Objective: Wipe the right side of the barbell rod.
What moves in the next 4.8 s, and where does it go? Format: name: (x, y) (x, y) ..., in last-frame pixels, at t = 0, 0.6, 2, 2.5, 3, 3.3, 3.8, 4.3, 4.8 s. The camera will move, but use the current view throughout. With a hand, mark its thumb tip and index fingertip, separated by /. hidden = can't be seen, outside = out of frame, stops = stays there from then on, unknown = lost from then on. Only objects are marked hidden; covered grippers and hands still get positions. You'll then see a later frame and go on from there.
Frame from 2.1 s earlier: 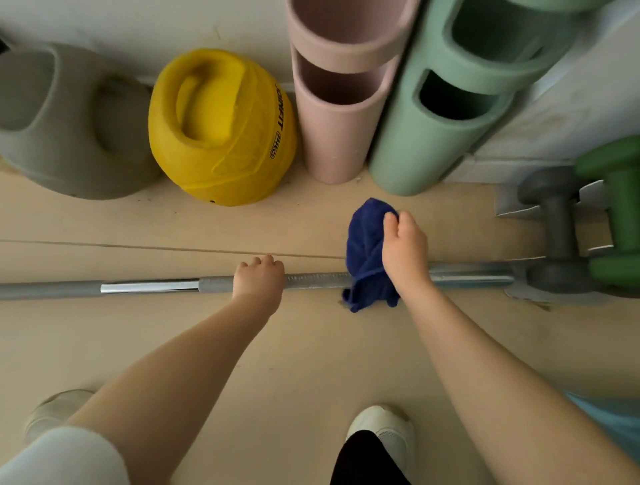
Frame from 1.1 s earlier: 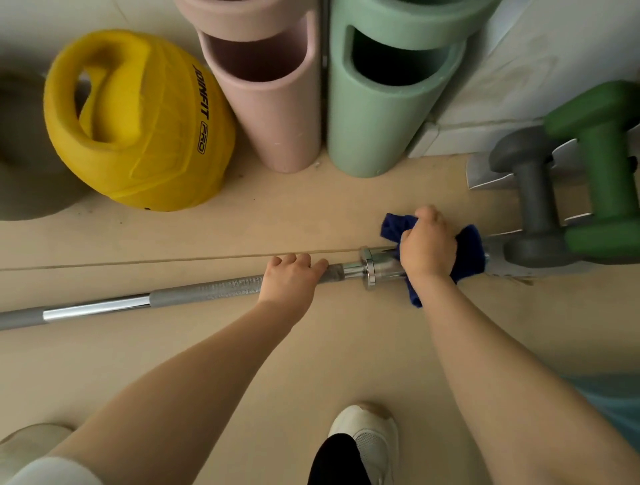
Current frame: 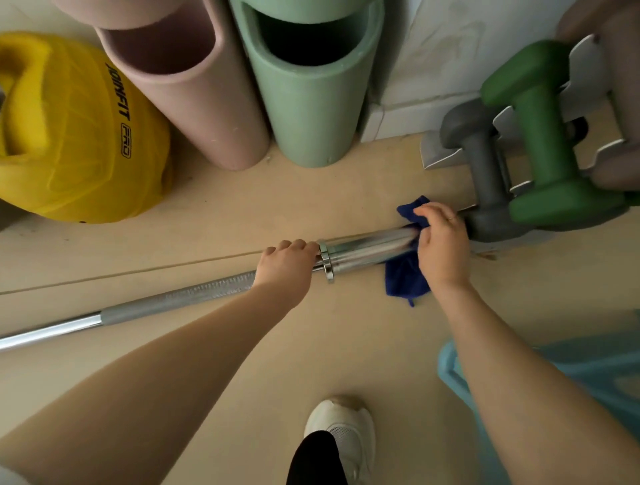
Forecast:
blue cloth: (406, 270) (427, 248) (344, 285) (342, 276) (387, 268) (399, 263) (375, 275) (366, 267) (337, 266)
left hand: (299, 253)/(312, 242) (298, 265)/(296, 255) (290, 257)/(295, 253) (288, 256)/(294, 253) (291, 256)/(294, 254) (291, 258)/(293, 256) (251, 278)/(261, 243) (222, 285)/(225, 269) (216, 289)/(224, 272)
right hand: (431, 232)/(421, 211) (366, 228)/(354, 223) (353, 285)/(365, 269) (351, 247)/(343, 237) (392, 232)/(382, 224) (410, 223)/(399, 211) (385, 232)/(370, 214) (295, 256)/(287, 249) (355, 222)/(341, 202)

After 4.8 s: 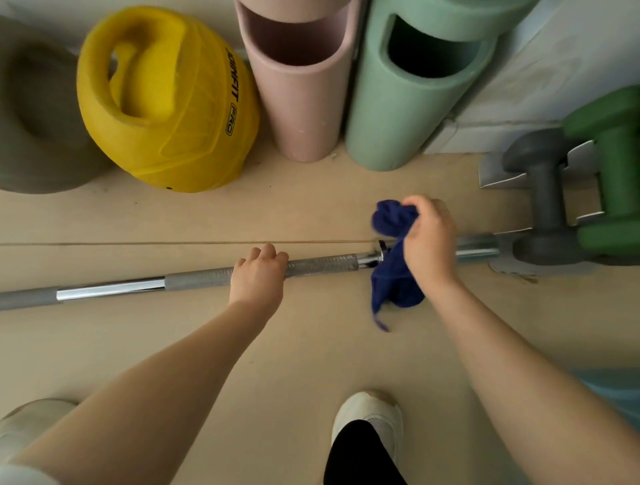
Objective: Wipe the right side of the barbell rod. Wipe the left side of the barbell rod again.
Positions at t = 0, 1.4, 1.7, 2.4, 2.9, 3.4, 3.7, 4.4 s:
blue cloth: (394, 265) (418, 269) (383, 253) (64, 266) outside outside outside outside
steel barbell rod: (110, 290) (109, 289) (128, 286) (128, 286) (128, 286) (128, 286) (128, 286) (187, 278)
left hand: (273, 270)/(280, 255) (311, 261)/(325, 250) (309, 257)/(318, 242) outside/(60, 190) outside outside outside outside
right hand: (419, 226)/(407, 205) (435, 230)/(428, 234) (401, 210)/(387, 212) (2, 215)/outside outside outside outside outside

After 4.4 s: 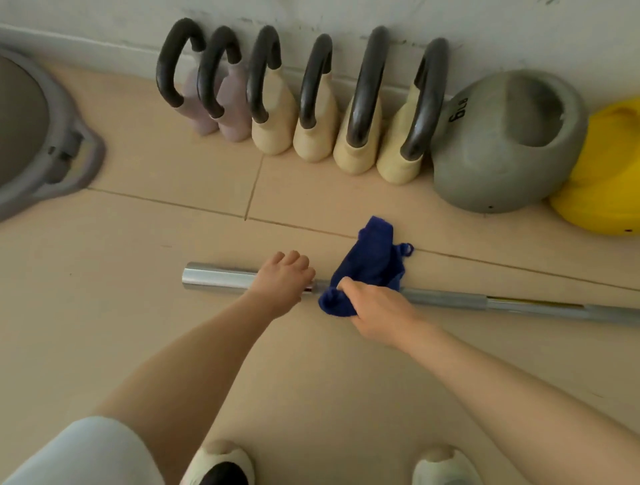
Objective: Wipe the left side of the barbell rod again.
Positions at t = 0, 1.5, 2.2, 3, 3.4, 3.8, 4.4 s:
blue cloth: (370, 264) (358, 265) (341, 264) (326, 282) (355, 267) (372, 279) (372, 299)
steel barbell rod: (535, 307) (541, 312) (541, 310) (543, 311) (544, 310) (544, 310) (544, 320)
left hand: (302, 291)/(309, 268) (285, 317)/(287, 303) (295, 276)/(297, 272) (284, 310)/(291, 298) (292, 299)/(294, 290) (290, 288)/(294, 292) (275, 304)/(287, 328)
right hand: (350, 300)/(343, 289) (314, 303)/(329, 286) (326, 301)/(325, 287) (331, 310)/(342, 284) (320, 306)/(329, 283) (330, 281)/(322, 278) (327, 311)/(320, 307)

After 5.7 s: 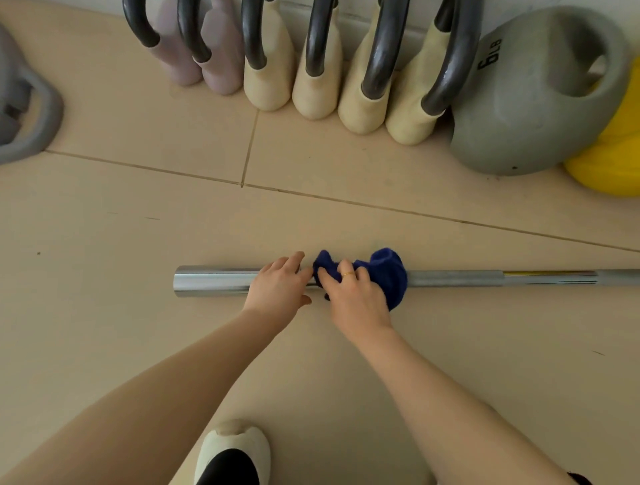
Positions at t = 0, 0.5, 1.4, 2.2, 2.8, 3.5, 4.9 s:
blue cloth: (378, 275) (374, 281) (430, 253) (451, 250) (447, 256) (448, 258) (340, 189)
steel barbell rod: (550, 277) (551, 274) (559, 264) (561, 261) (556, 263) (557, 263) (536, 202)
left hand: (310, 290)/(311, 260) (312, 284)/(316, 260) (294, 285)/(302, 258) (361, 290)/(381, 249) (360, 286)/(376, 263) (295, 297)/(300, 264) (296, 254)/(299, 232)
right hand: (342, 307)/(332, 281) (320, 290)/(324, 268) (430, 272)/(434, 252) (442, 271)/(444, 242) (445, 274)/(441, 251) (447, 267)/(453, 255) (342, 222)/(339, 209)

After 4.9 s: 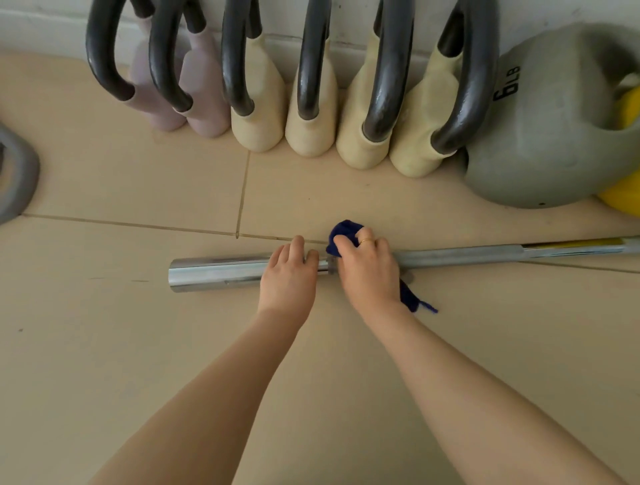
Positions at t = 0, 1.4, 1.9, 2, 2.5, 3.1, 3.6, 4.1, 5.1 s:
blue cloth: (345, 234) (480, 242) (478, 241) (481, 240) (408, 243) (352, 246) (415, 244) (450, 245) (422, 250)
steel barbell rod: (573, 248) (577, 248) (582, 249) (584, 250) (586, 252) (585, 253) (588, 256) (586, 256) (593, 262)
left hand: (301, 309)/(303, 285) (301, 268)/(310, 250) (296, 297)/(303, 280) (297, 291)/(303, 274) (301, 271)/(309, 240) (302, 290)/(311, 278) (294, 301)/(310, 282) (293, 304)/(308, 285) (310, 310)/(327, 281)
right hand: (349, 270)/(346, 257) (479, 254)/(479, 243) (482, 259)/(480, 245) (479, 255)/(477, 244) (412, 258)/(407, 249) (355, 265)/(350, 251) (417, 261)/(416, 251) (458, 266)/(448, 250) (400, 282)/(404, 270)

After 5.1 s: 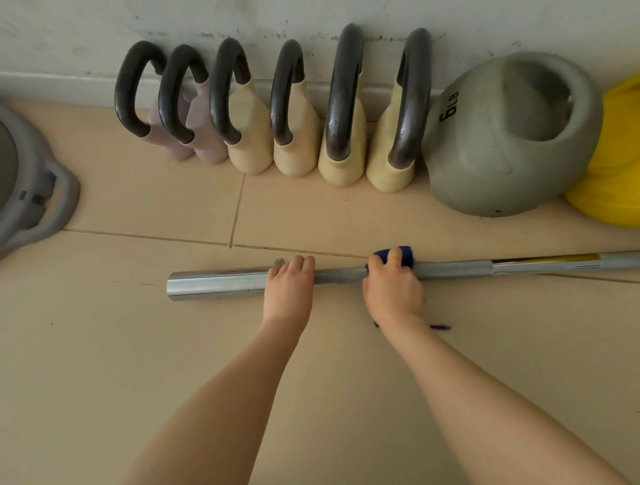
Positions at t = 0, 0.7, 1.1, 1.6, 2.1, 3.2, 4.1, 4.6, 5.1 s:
blue cloth: (392, 257) (407, 270) (346, 308) (397, 314) (391, 309) (400, 291) (525, 280) (417, 302) (407, 300)
steel barbell rod: (546, 264) (541, 273) (551, 315) (554, 328) (550, 323) (554, 304) (586, 305) (569, 306) (560, 303)
left hand: (288, 312)/(304, 285) (275, 326)/(292, 308) (302, 333)/(302, 299) (305, 346)/(299, 314) (303, 338)/(298, 303) (275, 321)/(286, 300) (372, 322)/(380, 285) (340, 334)/(345, 311) (316, 345)/(328, 328)
right hand: (372, 287)/(376, 276) (409, 277)/(409, 269) (331, 321)/(339, 310) (381, 323)/(383, 316) (388, 330)/(389, 325) (401, 319)/(394, 299) (535, 301)/(523, 285) (434, 312)/(423, 294) (427, 313)/(409, 297)

